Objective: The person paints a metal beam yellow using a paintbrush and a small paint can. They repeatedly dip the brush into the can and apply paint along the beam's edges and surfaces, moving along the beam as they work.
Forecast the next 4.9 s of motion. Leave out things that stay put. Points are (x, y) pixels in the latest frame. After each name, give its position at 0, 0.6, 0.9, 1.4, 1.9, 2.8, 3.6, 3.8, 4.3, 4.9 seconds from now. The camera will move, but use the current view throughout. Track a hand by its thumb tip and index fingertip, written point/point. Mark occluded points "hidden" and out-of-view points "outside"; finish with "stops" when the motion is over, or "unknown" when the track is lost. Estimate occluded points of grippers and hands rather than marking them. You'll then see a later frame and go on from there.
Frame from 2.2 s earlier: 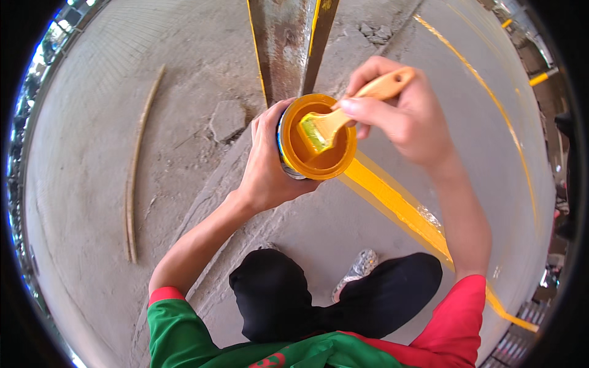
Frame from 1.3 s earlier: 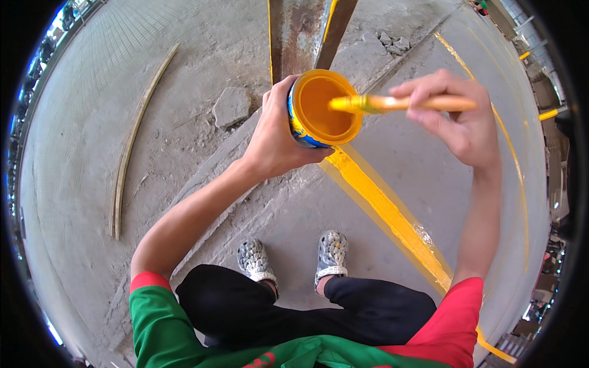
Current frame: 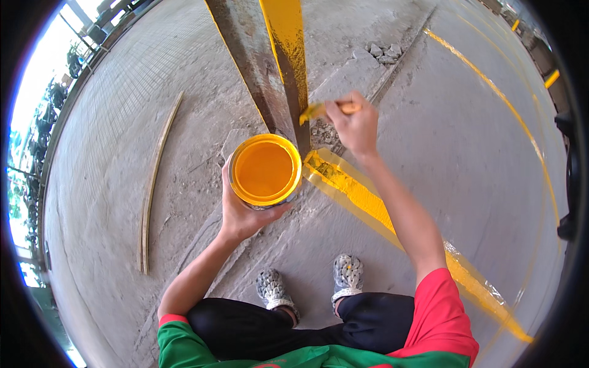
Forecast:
open yellow paint can: (266, 172) (256, 173) (260, 171) (258, 172) (266, 173) (265, 171) (216, 153) stops
wooden-handled paintbrush: (329, 110) (330, 39) (334, 106) outside (344, 58) outside (325, 116) (339, 51) (318, 138) (316, 104)
left hand: (288, 206)/(245, 150) (280, 205)/(238, 155) (283, 204)/(240, 153) (283, 204)/(241, 154) (288, 208)/(246, 151) (286, 205)/(246, 154) (244, 182)/(212, 148) stops
right hand: (327, 101)/(335, 108) (350, 34)/(353, 44) (334, 88)/(341, 98) outside (345, 44)/(349, 59) outside (322, 109)/(329, 117) (341, 41)/(351, 62) (321, 129)/(327, 138) (321, 99)/(328, 111)

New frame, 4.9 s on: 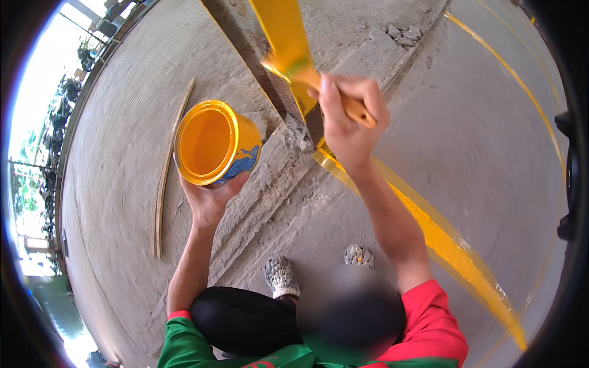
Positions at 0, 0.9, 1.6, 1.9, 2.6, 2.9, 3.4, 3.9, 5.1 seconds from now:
open yellow paint can: (216, 144) (220, 142) (227, 143) (227, 144) (229, 144) (228, 148) (316, 178) (310, 189) (306, 187)
wooden-handled paintbrush: (318, 85) (321, 95) (349, 91) (338, 138) (349, 135) (335, 136) (337, 169) (337, 181) (348, 189)
left hand: (245, 173)/(212, 135) (250, 174)/(217, 136) (255, 176)/(228, 139) (251, 176)/(223, 139) (252, 174)/(221, 135) (254, 178)/(227, 143) (325, 203)/(286, 154) (323, 211)/(284, 167) unknown
right hand: (323, 80)/(331, 92) (326, 91)/(336, 100) (360, 91)/(362, 95) (343, 131)/(346, 135) (351, 132)/(353, 135) (342, 134)/(344, 135) (338, 170)/(342, 162) (341, 173)/(347, 166) (369, 201)/(365, 199)

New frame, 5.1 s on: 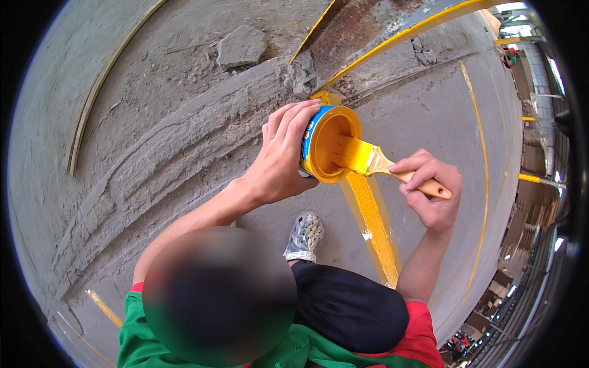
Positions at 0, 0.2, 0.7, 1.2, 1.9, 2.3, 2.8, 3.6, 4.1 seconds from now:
open yellow paint can: (329, 142) (329, 141) (331, 144) (294, 124) (254, 118) (252, 116) (247, 119) stops
wooden-handled paintbrush: (391, 169) (406, 170) (372, 147) (379, 95) (350, 100) (374, 84) (378, 86) (410, 78) (349, 104)
right hand: (407, 190)/(411, 188) (422, 190)/(430, 187) (403, 147)/(400, 144) (400, 117)/(399, 115) (358, 98)/(354, 98) (387, 98)/(383, 93) (383, 87)/(380, 82) (416, 89)/(414, 83) (354, 100)/(350, 97)

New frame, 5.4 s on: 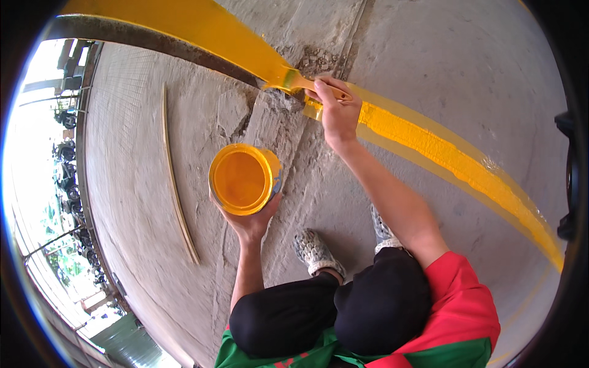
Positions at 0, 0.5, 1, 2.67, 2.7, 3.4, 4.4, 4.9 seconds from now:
wooden-handled paintbrush: (308, 85) (290, 63) (329, 88) (328, 93) (326, 94) (331, 89) (331, 79) (324, 85)
left hand: (277, 195)/(225, 174) (278, 194)/(227, 171) (278, 195)/(227, 172) (271, 194)/(238, 172) (272, 194)/(238, 171) (276, 197)/(229, 172) (271, 195)/(236, 169) (270, 195)/(235, 170)
right hand: (317, 80)/(314, 77) (304, 62)/(299, 58) (331, 86)/(330, 83) (330, 87)/(326, 84) (327, 90)/(323, 87) (334, 84)/(331, 79) (337, 75)/(335, 71) (325, 81)/(324, 81)

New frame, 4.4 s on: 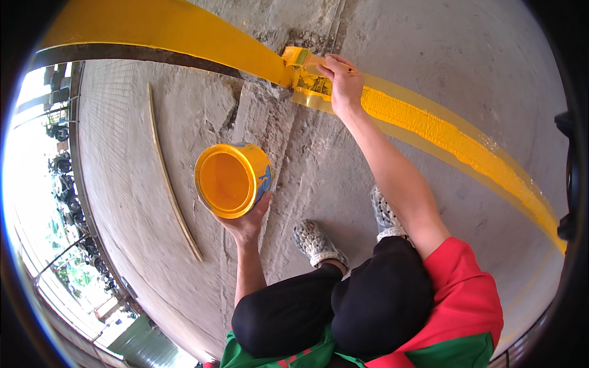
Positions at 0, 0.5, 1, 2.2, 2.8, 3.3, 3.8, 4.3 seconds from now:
open yellow paint can: (232, 180) (234, 179) (231, 180) (229, 182) (230, 181) (229, 182) (233, 182) (293, 171)
wooden-handled paintbrush: (319, 63) (313, 69) (310, 82) (323, 68) (308, 82) (319, 75) (312, 79) (333, 160)
left hand: (265, 192)/(225, 168) (263, 192)/(224, 170) (264, 193)/(225, 169) (265, 195)/(222, 171) (265, 195)/(221, 170) (265, 195)/(221, 171) (264, 194)/(223, 172) (318, 186)/(258, 158)
right hand: (325, 58)/(323, 53) (313, 65)/(312, 64) (314, 79)/(312, 76) (328, 65)/(325, 63) (310, 79)/(308, 76) (316, 72)/(313, 70) (311, 75)/(309, 72) (355, 150)/(346, 139)

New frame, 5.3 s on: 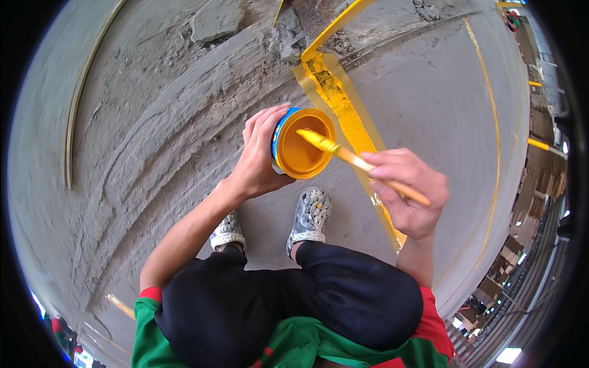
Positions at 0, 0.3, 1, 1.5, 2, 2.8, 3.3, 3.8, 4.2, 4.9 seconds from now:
open yellow paint can: (303, 143) (302, 141) (272, 129) (269, 130) (266, 130) (262, 130) (260, 131) (262, 130) (260, 130) (251, 129)
wooden-handled paintbrush: (361, 164) (357, 174) (350, 99) (346, 101) (348, 99) (336, 74) (338, 69) (353, 72) (341, 57) (367, 84)
left hand: (300, 168)/(288, 109) (300, 165)/(286, 106) (282, 159)/(247, 101) (283, 161)/(243, 102) (278, 163)/(240, 103) (276, 162)/(235, 103) (273, 164)/(234, 105) (276, 164)/(236, 103) (276, 164)/(233, 103) (272, 163)/(223, 104)
right hand: (372, 181)/(373, 171) (371, 198)/(365, 192) (360, 101)/(360, 100) (354, 102)/(354, 102) (350, 97)/(351, 96) (342, 72)/(343, 74) (341, 67)/(342, 70) (357, 69)/(357, 70) (340, 52)/(343, 55) (366, 76)/(368, 82)

